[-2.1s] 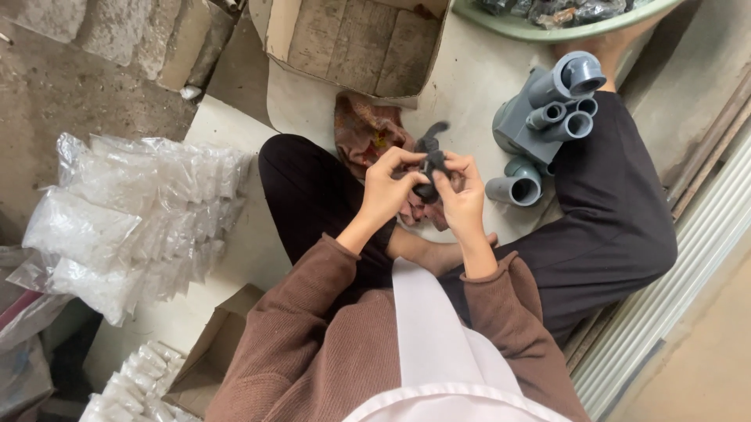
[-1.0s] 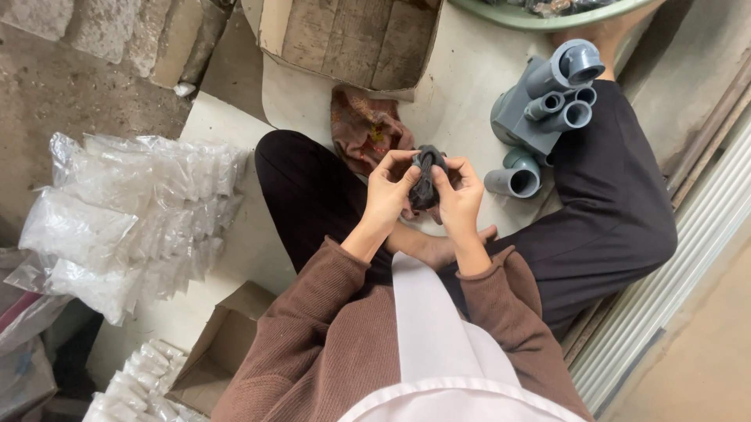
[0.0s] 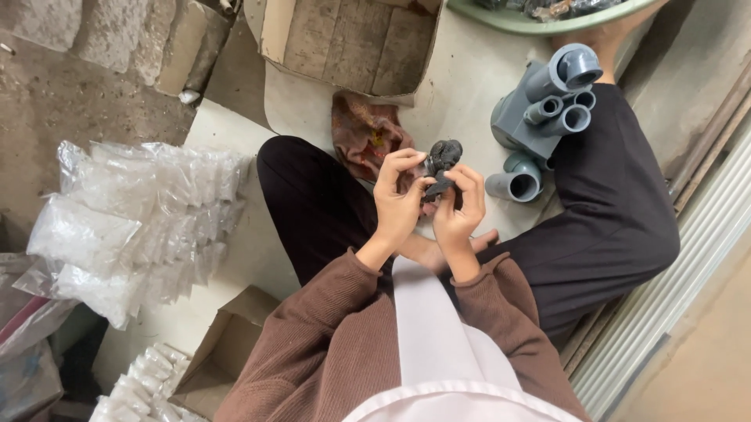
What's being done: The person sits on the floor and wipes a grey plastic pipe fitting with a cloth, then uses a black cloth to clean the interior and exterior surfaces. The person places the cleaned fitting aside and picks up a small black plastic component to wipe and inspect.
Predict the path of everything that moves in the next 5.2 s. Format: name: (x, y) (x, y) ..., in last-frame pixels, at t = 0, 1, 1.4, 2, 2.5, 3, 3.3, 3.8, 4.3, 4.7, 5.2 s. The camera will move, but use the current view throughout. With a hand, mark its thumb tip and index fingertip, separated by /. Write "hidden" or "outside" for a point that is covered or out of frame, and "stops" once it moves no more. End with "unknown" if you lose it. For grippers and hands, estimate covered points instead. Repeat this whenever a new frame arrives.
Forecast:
black cloth: (442, 165) (425, 160) (428, 168) (426, 183) (427, 191) (430, 192) (424, 181) (430, 167) (432, 182) (428, 185) (425, 186)
small black plastic component: (427, 166) (411, 166) (414, 169) (408, 168) (407, 172) (411, 172) (405, 160) (415, 168) (421, 172) (419, 175) (416, 182)
left hand: (436, 176)/(423, 155) (408, 168)/(402, 158) (419, 176)/(407, 161) (409, 175)/(399, 164) (406, 177)/(396, 165) (408, 175)/(400, 165) (398, 169)/(393, 152) (416, 174)/(409, 154) (422, 176)/(423, 159) (420, 179)/(428, 164) (418, 188)/(420, 171)
right hand: (451, 177)/(446, 174) (439, 173)/(428, 172) (440, 177)/(427, 173) (423, 179)/(425, 176) (423, 181)/(419, 179) (427, 182)/(425, 181) (433, 174)/(432, 169) (448, 174)/(444, 159) (436, 177)/(445, 172) (436, 179)/(446, 179) (430, 180)/(440, 179)

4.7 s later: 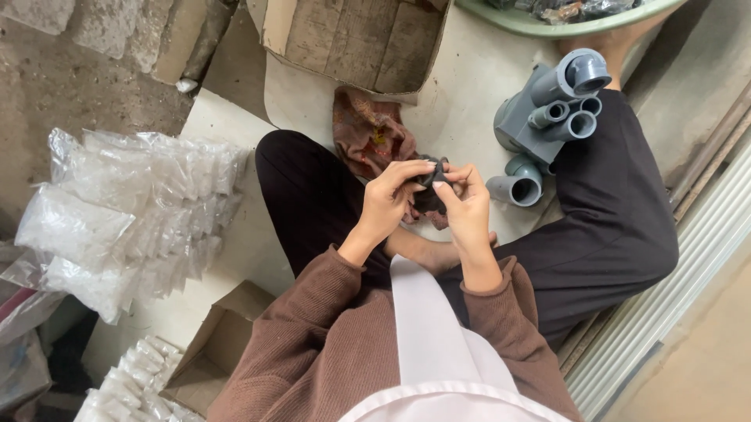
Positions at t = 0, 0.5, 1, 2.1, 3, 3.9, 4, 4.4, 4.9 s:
black cloth: (431, 188) (428, 189) (421, 170) (427, 178) (431, 183) (435, 192) stops
small black plastic component: (422, 178) (419, 185) (410, 176) (407, 176) (407, 168) (422, 174) (419, 171) (422, 177) (413, 169)
left hand: (424, 182)/(433, 168) (421, 191)/(423, 175) (411, 179)/(412, 165) (408, 184)/(402, 167) (404, 171)/(394, 152) (425, 182)/(414, 169) (422, 180)/(411, 169) (433, 185)/(424, 173) (399, 166)/(405, 174)
right hand: (439, 182)/(449, 182) (432, 183)/(443, 182) (417, 191)/(425, 190) (423, 191)/(427, 183) (443, 185)/(447, 182) (439, 195)/(442, 193) (438, 193)/(438, 193) (421, 182)/(425, 177) (449, 181)/(458, 194)

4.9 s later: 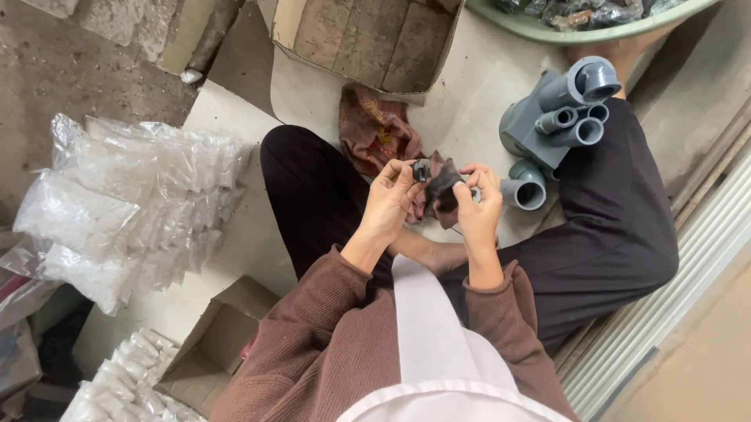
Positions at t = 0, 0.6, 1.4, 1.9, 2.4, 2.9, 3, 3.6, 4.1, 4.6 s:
black cloth: (444, 189) (443, 204) (445, 204) (448, 204) (453, 200) (451, 203) (450, 203) (443, 201) (439, 206) (438, 206)
left hand: (408, 167)/(413, 176) (410, 173)/(412, 170) (423, 181)/(415, 176) (428, 187)/(418, 180) (431, 190)/(426, 182) (426, 191)/(423, 182) (428, 190)/(425, 183) (402, 172)/(408, 174) (405, 179)/(408, 176) (409, 179)/(416, 175)
right hand: (457, 184)/(465, 198) (453, 182)/(453, 192) (433, 190)/(441, 187) (438, 190)/(447, 193) (438, 195)/(461, 188) (437, 196)/(461, 189) (436, 198)/(460, 189) (443, 185)/(450, 184) (427, 188)/(428, 190) (435, 188)/(434, 183)

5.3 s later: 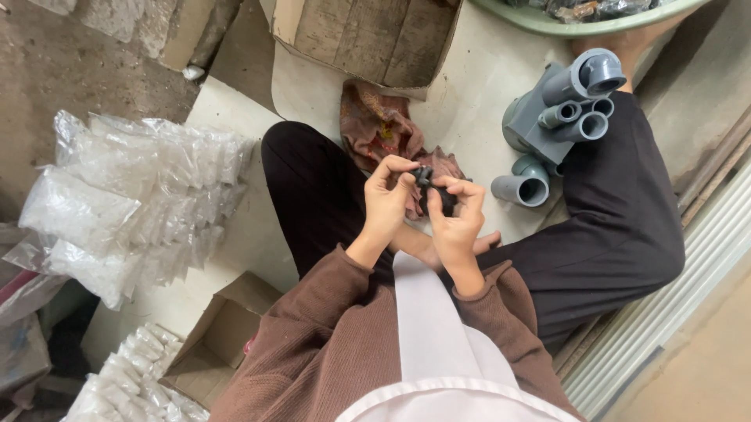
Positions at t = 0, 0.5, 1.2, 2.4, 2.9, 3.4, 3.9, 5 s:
black cloth: (439, 200) (441, 201) (453, 196) (436, 201) (435, 202) (455, 178) (437, 193) (428, 200)
left hand: (415, 174)/(418, 166) (412, 176)/(416, 170) (416, 173)/(422, 166) (417, 181)/(417, 176) (409, 178)/(412, 173) (411, 180)/(414, 175) (400, 175)/(408, 171) (426, 184)/(424, 174)
right hand: (431, 186)/(450, 193) (436, 184)/(455, 194) (439, 182)/(457, 199) (434, 185)/(451, 199) (429, 186)/(447, 205) (435, 184)/(442, 210) (444, 182)/(457, 201) (434, 188)/(453, 189)

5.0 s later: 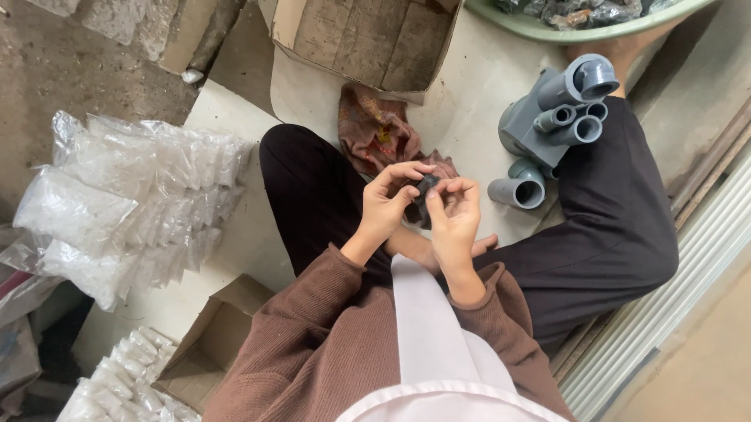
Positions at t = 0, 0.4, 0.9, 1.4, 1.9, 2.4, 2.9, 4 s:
small black plastic component: (425, 184) (425, 190) (427, 190) (426, 187) (423, 192) (416, 184) (417, 178) (410, 167)
left hand: (423, 186)/(422, 176) (419, 190)/(419, 185) (421, 188)/(417, 191) (423, 182)/(419, 185) (418, 191)/(417, 189) (411, 181)/(402, 174) (409, 174)/(402, 170) (395, 163)/(407, 155)
right hand: (431, 191)/(450, 191) (443, 182)/(465, 187) (444, 184)/(467, 188) (438, 186)/(462, 190) (436, 187)/(460, 184) (429, 189)/(453, 184) (426, 187)/(445, 191) (445, 181)/(450, 169)

